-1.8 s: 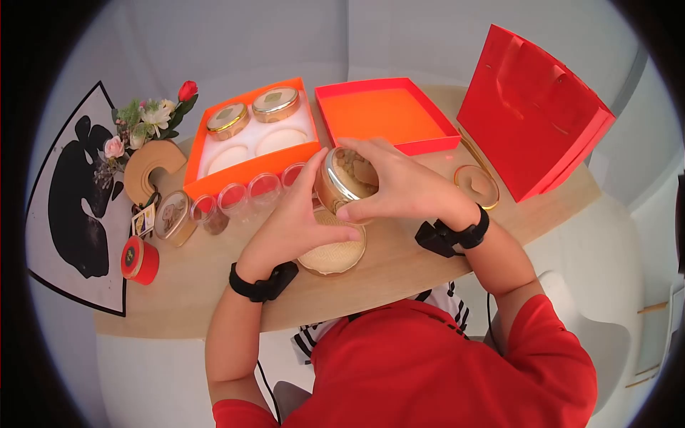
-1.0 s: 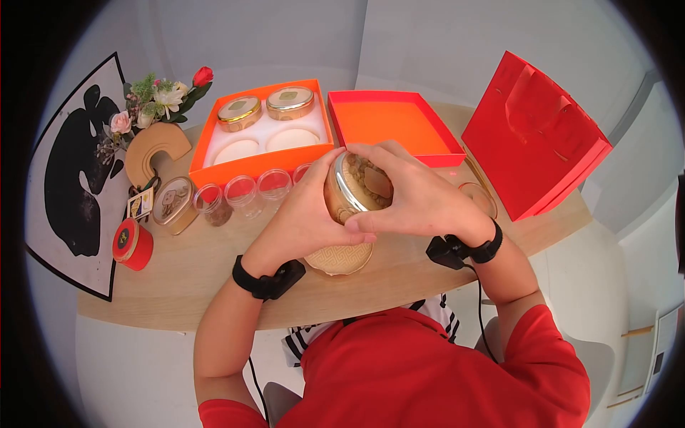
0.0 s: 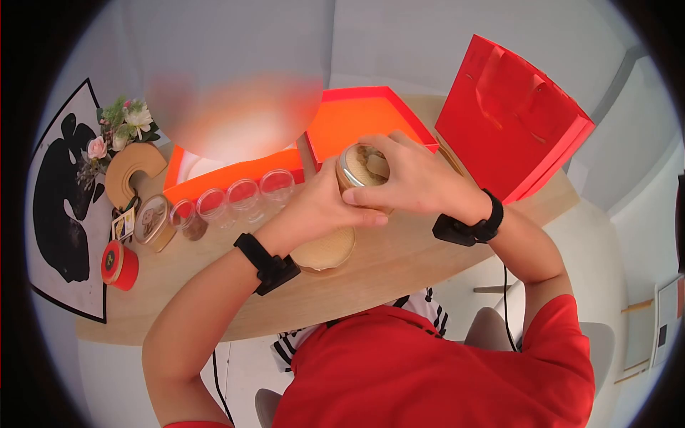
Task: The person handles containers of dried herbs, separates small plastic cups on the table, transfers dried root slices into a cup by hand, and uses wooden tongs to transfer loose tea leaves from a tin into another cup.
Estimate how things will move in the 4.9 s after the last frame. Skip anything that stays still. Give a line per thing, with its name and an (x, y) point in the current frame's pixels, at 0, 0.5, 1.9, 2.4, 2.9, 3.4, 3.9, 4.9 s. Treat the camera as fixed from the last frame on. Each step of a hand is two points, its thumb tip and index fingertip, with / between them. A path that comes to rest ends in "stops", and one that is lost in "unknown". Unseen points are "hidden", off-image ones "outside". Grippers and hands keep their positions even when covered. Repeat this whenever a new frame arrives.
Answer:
round clear herb jar with silver-rimmed lid: (364, 174) (365, 176) (376, 190) (372, 188) (386, 188) (392, 191) (399, 193) (399, 193)
left hand: (383, 222)/(369, 162) (391, 217)/(368, 163) (389, 234)/(357, 173) (394, 230)/(363, 160) (377, 242)/(355, 171) (279, 173)/(276, 169) (223, 155)/(232, 179) (283, 195)/(283, 215)
right hand: (353, 202)/(370, 148) (346, 203)/(366, 147) (369, 211)/(368, 159) (360, 206)/(370, 162) (372, 212)/(381, 161) (379, 216)/(388, 164) (412, 135)/(405, 144) (406, 154)/(393, 157)

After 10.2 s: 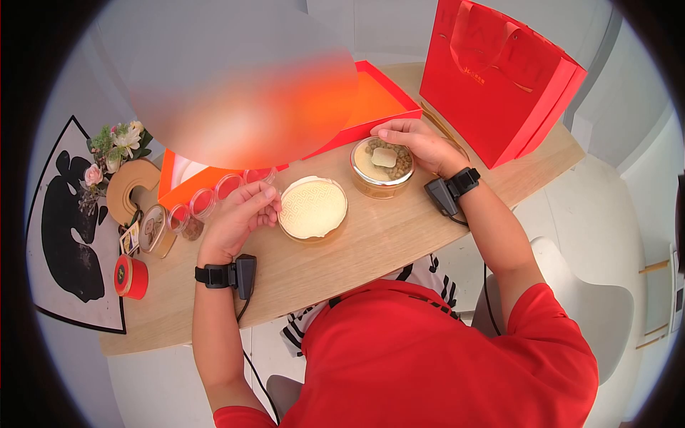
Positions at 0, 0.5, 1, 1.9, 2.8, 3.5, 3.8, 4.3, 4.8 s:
red and orange box lid: (359, 105) (359, 105) (359, 105) (332, 96) (327, 99) (334, 105) stops
orange gift box holding two jars: (216, 158) (216, 158) (216, 158) (216, 158) (216, 158) (216, 158) (216, 158) (225, 134) (222, 129)
left hand: (270, 187)/(275, 200) (269, 186)/(275, 200) (265, 184)/(271, 197) (268, 195)/(272, 207) (274, 221)/(275, 216) (226, 199)/(225, 190) (178, 182)/(174, 170) (181, 200)/(178, 182) (181, 193)/(178, 179)
right hand: (378, 131)/(371, 134) (379, 126)/(372, 130) (374, 121)/(370, 106) (356, 121)/(354, 116) (364, 111)/(359, 108) (379, 111)/(366, 108) (285, 111)/(287, 106) (266, 126)/(264, 116) (262, 117)/(263, 101)

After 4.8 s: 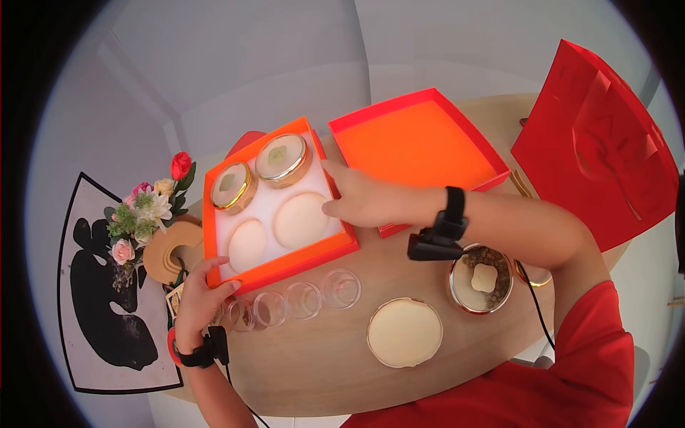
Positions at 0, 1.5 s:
orange gift box holding two jars: (274, 205) (282, 219)
left hand: (235, 285)/(228, 262) (310, 384)/(304, 361)
right hand: (331, 205)/(325, 169) (482, 248)/(472, 237)

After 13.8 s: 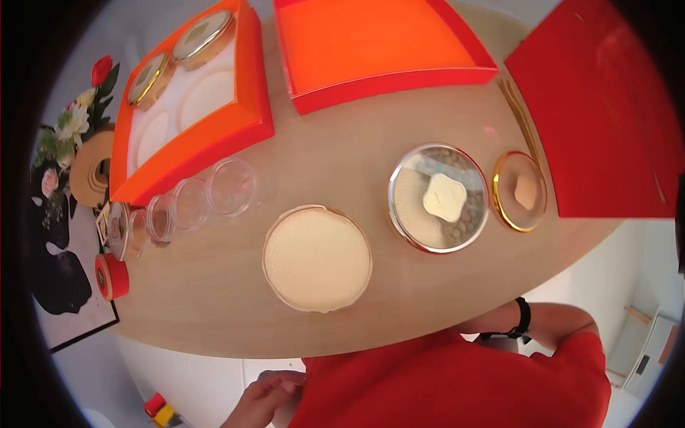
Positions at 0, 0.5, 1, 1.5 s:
left hand: (290, 385)/(302, 385) (259, 303)/(255, 275) (175, 277)/(185, 266) (145, 227)/(152, 222)
right hand: (414, 326)/(400, 311) (424, 375)/(417, 364) (512, 189)/(492, 190) (315, 390)/(318, 372)

